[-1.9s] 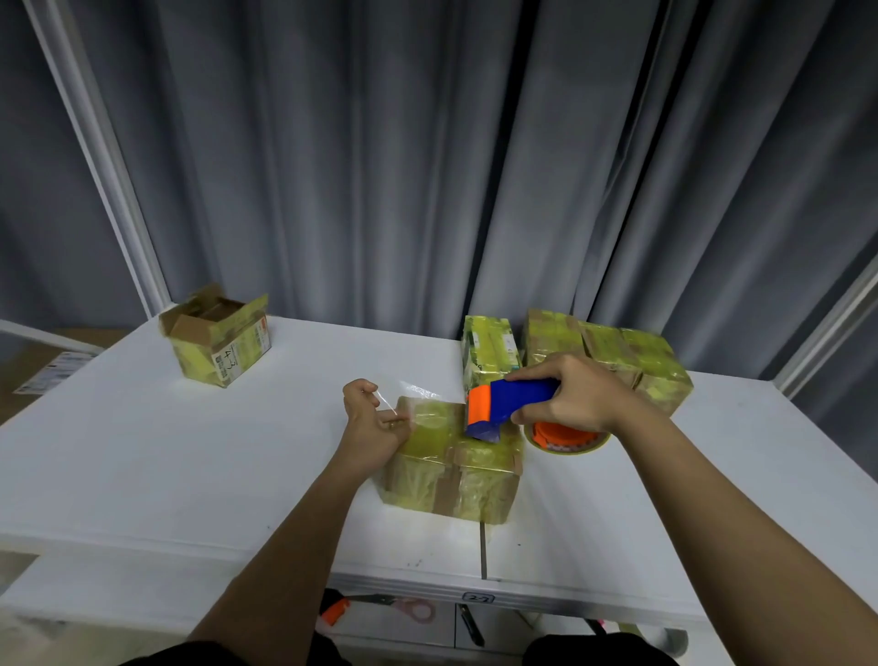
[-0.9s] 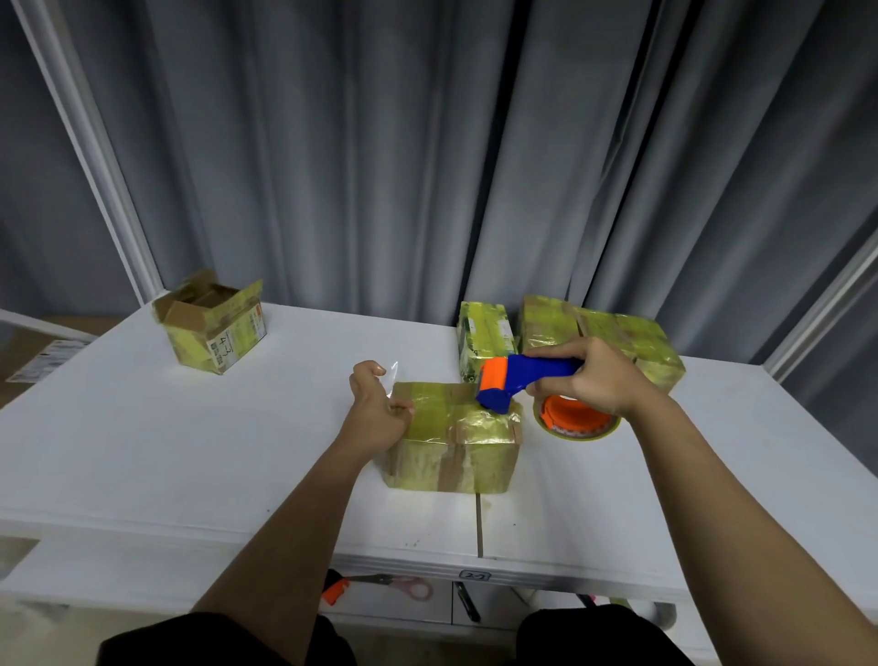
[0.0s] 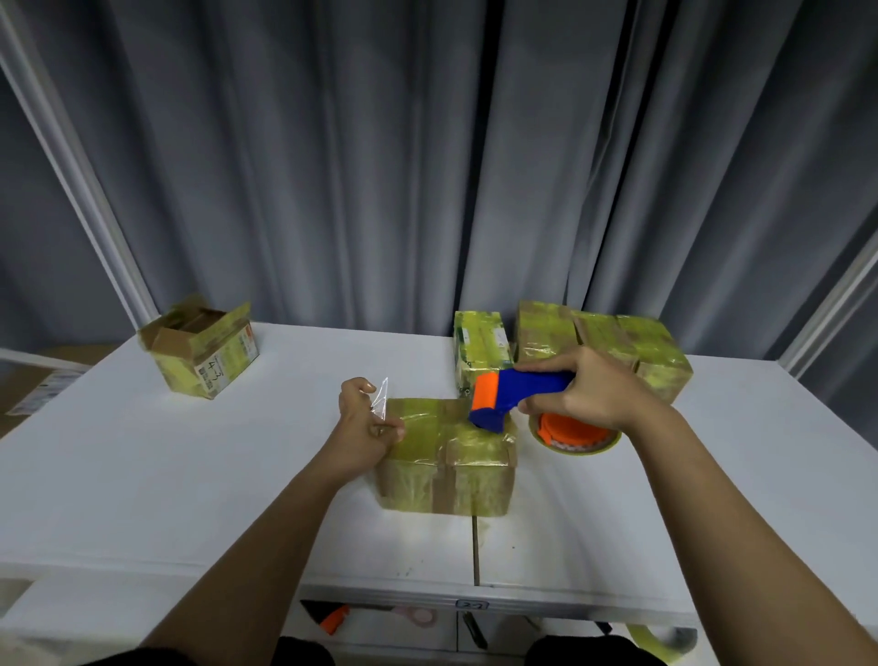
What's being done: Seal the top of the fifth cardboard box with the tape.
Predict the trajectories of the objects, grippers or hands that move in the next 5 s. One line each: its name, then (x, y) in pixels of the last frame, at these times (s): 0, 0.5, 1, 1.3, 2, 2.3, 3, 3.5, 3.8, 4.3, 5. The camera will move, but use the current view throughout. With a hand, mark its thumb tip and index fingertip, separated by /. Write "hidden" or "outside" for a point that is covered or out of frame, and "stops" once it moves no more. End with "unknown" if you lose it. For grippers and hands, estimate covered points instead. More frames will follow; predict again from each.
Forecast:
cardboard box covered in yellow tape: (447, 455) (449, 455) (448, 456) (447, 456) (447, 457) (447, 459) (447, 458) (437, 462) (431, 461) (413, 447) (411, 455)
blue and orange tape dispenser: (539, 405) (532, 410) (530, 410) (529, 413) (528, 415) (528, 416) (530, 415) (531, 437) (530, 446) (501, 456) (503, 479)
left hand: (395, 429)/(377, 391) (402, 427)/(377, 386) (380, 385)/(362, 396) (376, 397)/(363, 426) (372, 420)/(364, 457) (378, 419)/(398, 460) (390, 414)/(369, 414) (440, 427)/(441, 400) (442, 410)/(441, 404) (431, 406)/(435, 382) (425, 422)/(438, 383)
right hand: (517, 399)/(511, 362) (494, 419)/(497, 377) (489, 417)/(494, 375) (488, 414)/(496, 374) (491, 415)/(499, 377) (489, 414)/(496, 376) (491, 415)/(498, 378) (489, 425)/(497, 397) (505, 427)/(496, 401) (504, 447)/(493, 410) (506, 460)/(501, 425)

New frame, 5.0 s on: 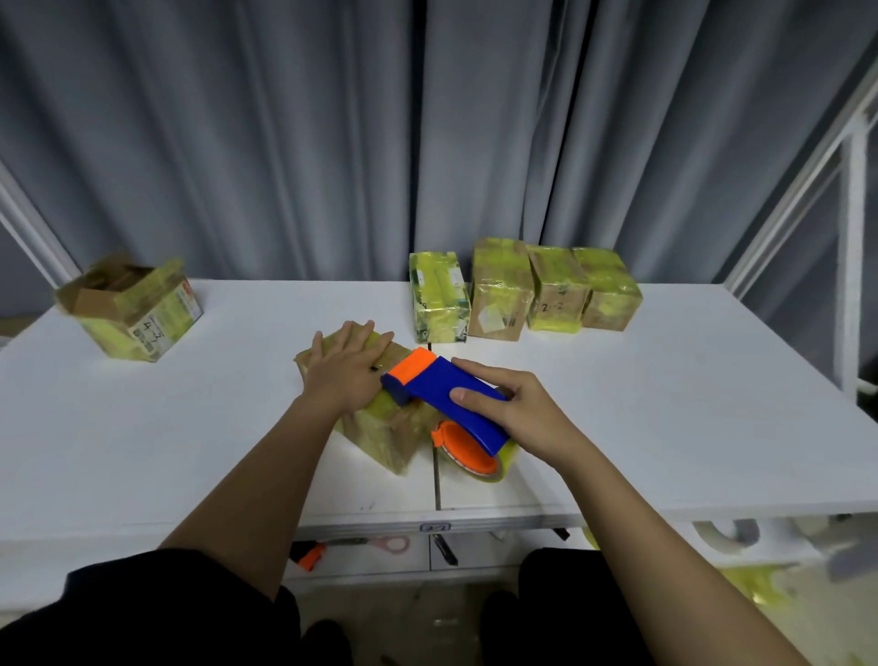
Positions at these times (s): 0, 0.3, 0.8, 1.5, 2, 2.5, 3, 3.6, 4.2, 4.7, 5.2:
cardboard box covered in yellow tape: (368, 398) (375, 394) (364, 396) (357, 401) (361, 396) (361, 402) (345, 420) (332, 423) (334, 413) stops
blue and orange tape dispenser: (454, 409) (497, 437) (493, 442) (508, 431) (544, 440) (533, 436) (493, 393) (519, 388) (517, 403) stops
left hand: (380, 365)/(391, 325) (407, 358)/(394, 328) (399, 358)/(400, 337) (412, 373)/(385, 334) (415, 372)/(391, 331) (434, 371)/(433, 342) (422, 374)/(402, 347) (410, 378)/(399, 351) (394, 370)/(397, 346) stops
right hand: (454, 391)/(451, 359) (495, 416)/(488, 389) (496, 432)/(493, 398) (497, 399)/(508, 413) (520, 411)/(529, 423) (506, 412)/(524, 413) (451, 374)/(483, 378) (492, 417)/(502, 386) (430, 389)/(448, 373) (421, 399)/(437, 380) (419, 388)/(410, 365)

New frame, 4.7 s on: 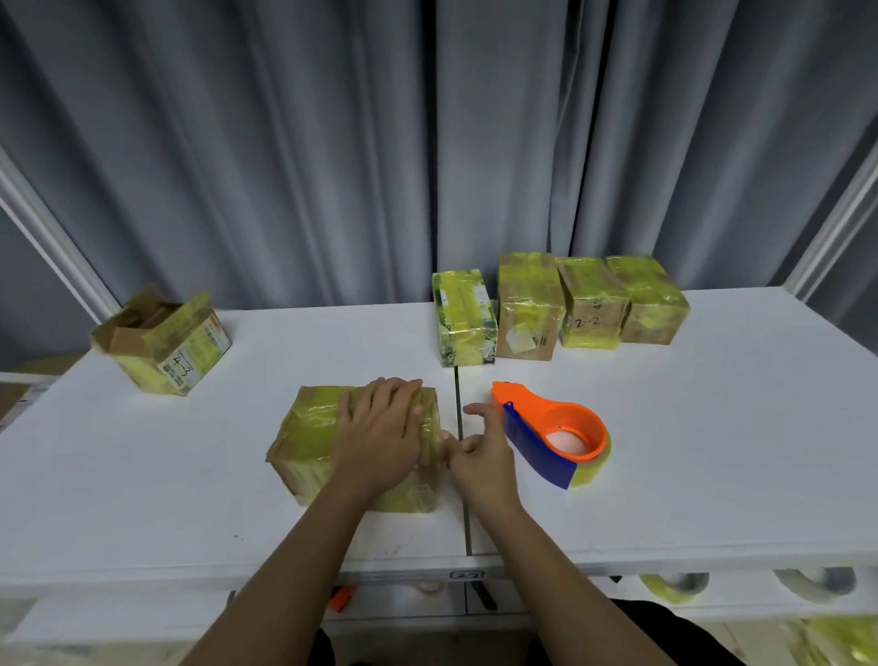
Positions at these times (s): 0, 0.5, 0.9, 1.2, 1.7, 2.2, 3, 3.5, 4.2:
cardboard box covered in yellow tape: (355, 446) (351, 446) (354, 448) (382, 447) (393, 425) (415, 411) (408, 420) stops
blue and orange tape dispenser: (551, 433) (551, 433) (551, 433) (551, 433) (549, 426) (538, 387) (487, 407) (445, 445) (491, 424)
left hand: (413, 405)/(417, 375) (414, 401)/(416, 374) (420, 396)/(421, 375) (466, 457)/(459, 388) (429, 464)/(400, 390) (407, 443)/(409, 356) (389, 410)/(424, 395) (370, 380)/(388, 404) (388, 364)/(397, 388)
right hand: (445, 430)/(462, 409) (440, 421)/(431, 394) (440, 431)/(418, 439) (481, 442)/(469, 421) (512, 440)/(539, 404) (543, 419)/(540, 366) (497, 447)/(496, 382) (460, 473)/(449, 398) (485, 470)/(489, 379)

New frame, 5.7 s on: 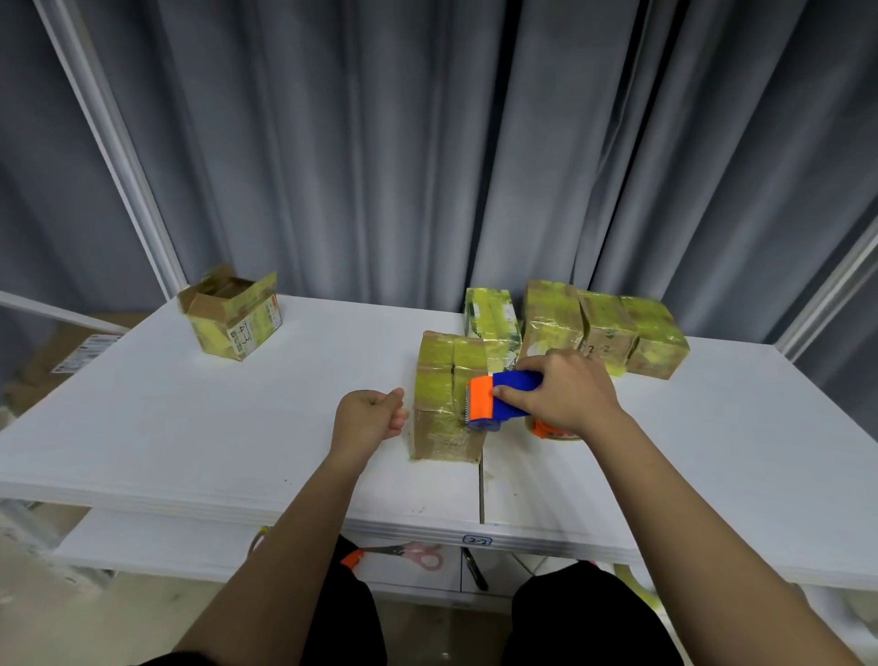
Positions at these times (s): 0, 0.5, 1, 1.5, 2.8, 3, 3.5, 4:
blue and orange tape dispenser: (524, 402) (524, 406) (523, 408) (523, 409) (582, 433) (588, 436) (592, 454) (563, 434)
left hand: (397, 389)/(401, 410) (413, 391)/(411, 417) (407, 395)/(405, 433) (423, 386)/(430, 373) (483, 400)/(467, 361) (489, 400)/(470, 358) (487, 405)/(472, 364) (490, 402)/(474, 365)
right hand: (497, 380)/(512, 370) (493, 380)/(512, 372) (491, 384)/(510, 380) (491, 385)/(509, 380) (553, 405)/(550, 399) (568, 405)/(558, 405) (569, 425)/(563, 423) (539, 416)/(542, 421)

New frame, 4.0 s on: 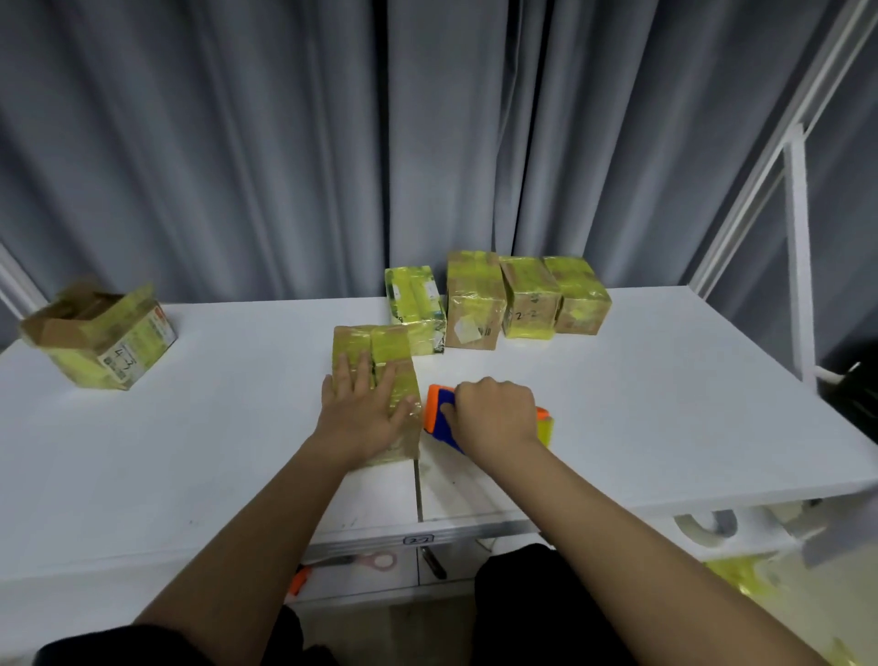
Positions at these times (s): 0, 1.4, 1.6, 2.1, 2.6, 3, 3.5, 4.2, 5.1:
cardboard box covered in yellow tape: (376, 393) (373, 395) (375, 395) (375, 397) (376, 396) (376, 398) (376, 398) (367, 395) (356, 396)
blue and orange tape dispenser: (487, 417) (496, 395) (499, 404) stops
left hand: (411, 394)/(392, 355) (407, 397)/(386, 358) (408, 397)/(387, 358) (403, 397)/(388, 357) (405, 393)/(386, 355) (405, 394)/(385, 355) (405, 393)/(384, 355) (328, 360)/(330, 322) (296, 406)/(308, 387)
right hand: (462, 401)/(466, 406) (482, 414)/(478, 380) (432, 407)/(442, 378) (432, 403)/(453, 383) (447, 404)/(464, 382) (439, 430)/(440, 409) (435, 412)/(407, 410) (417, 402)/(394, 390) (406, 394)/(390, 370)

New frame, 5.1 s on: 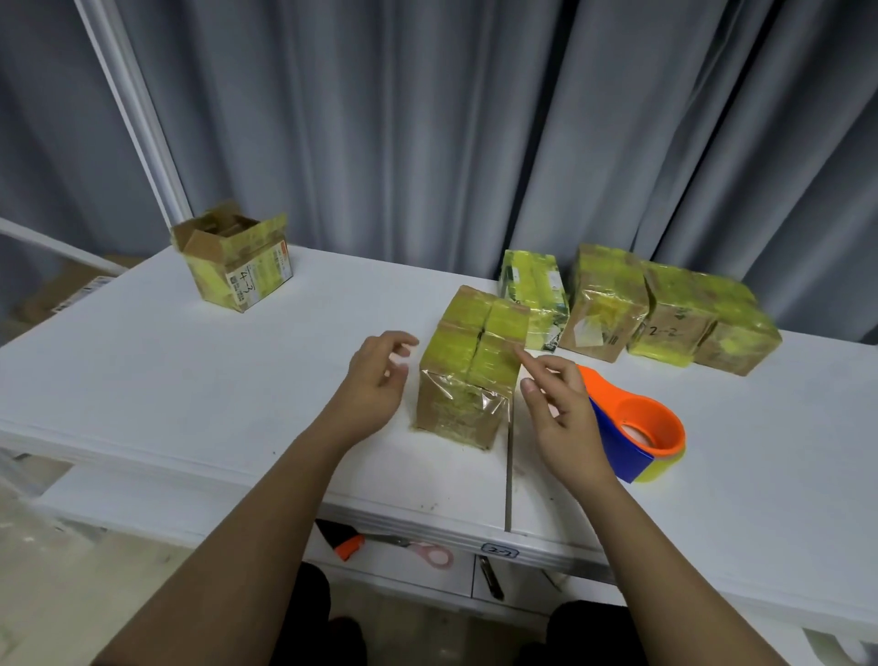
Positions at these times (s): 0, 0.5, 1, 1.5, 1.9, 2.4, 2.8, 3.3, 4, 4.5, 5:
cardboard box covered in yellow tape: (471, 367) (471, 361) (471, 362) (473, 361) (475, 360) (472, 361) (475, 361) (472, 359) (471, 361) (455, 362) (448, 371)
left hand: (402, 362)/(420, 345) (422, 354)/(447, 340) (430, 357)/(449, 342) (431, 360)/(446, 344) (456, 388)/(449, 342) (460, 382)/(445, 345) (439, 362)/(451, 341) (449, 375)/(454, 333) (476, 428)/(446, 334) (500, 404)/(426, 347) (441, 417)/(415, 340)
right hand: (525, 379)/(516, 347) (518, 385)/(498, 347) (508, 378)/(490, 351) (488, 378)/(488, 356) (467, 410)/(486, 353) (484, 378)/(487, 353) (483, 394)/(487, 354) (496, 410)/(495, 346) (473, 428)/(490, 355) (514, 411)/(489, 337) (481, 380)/(487, 341)

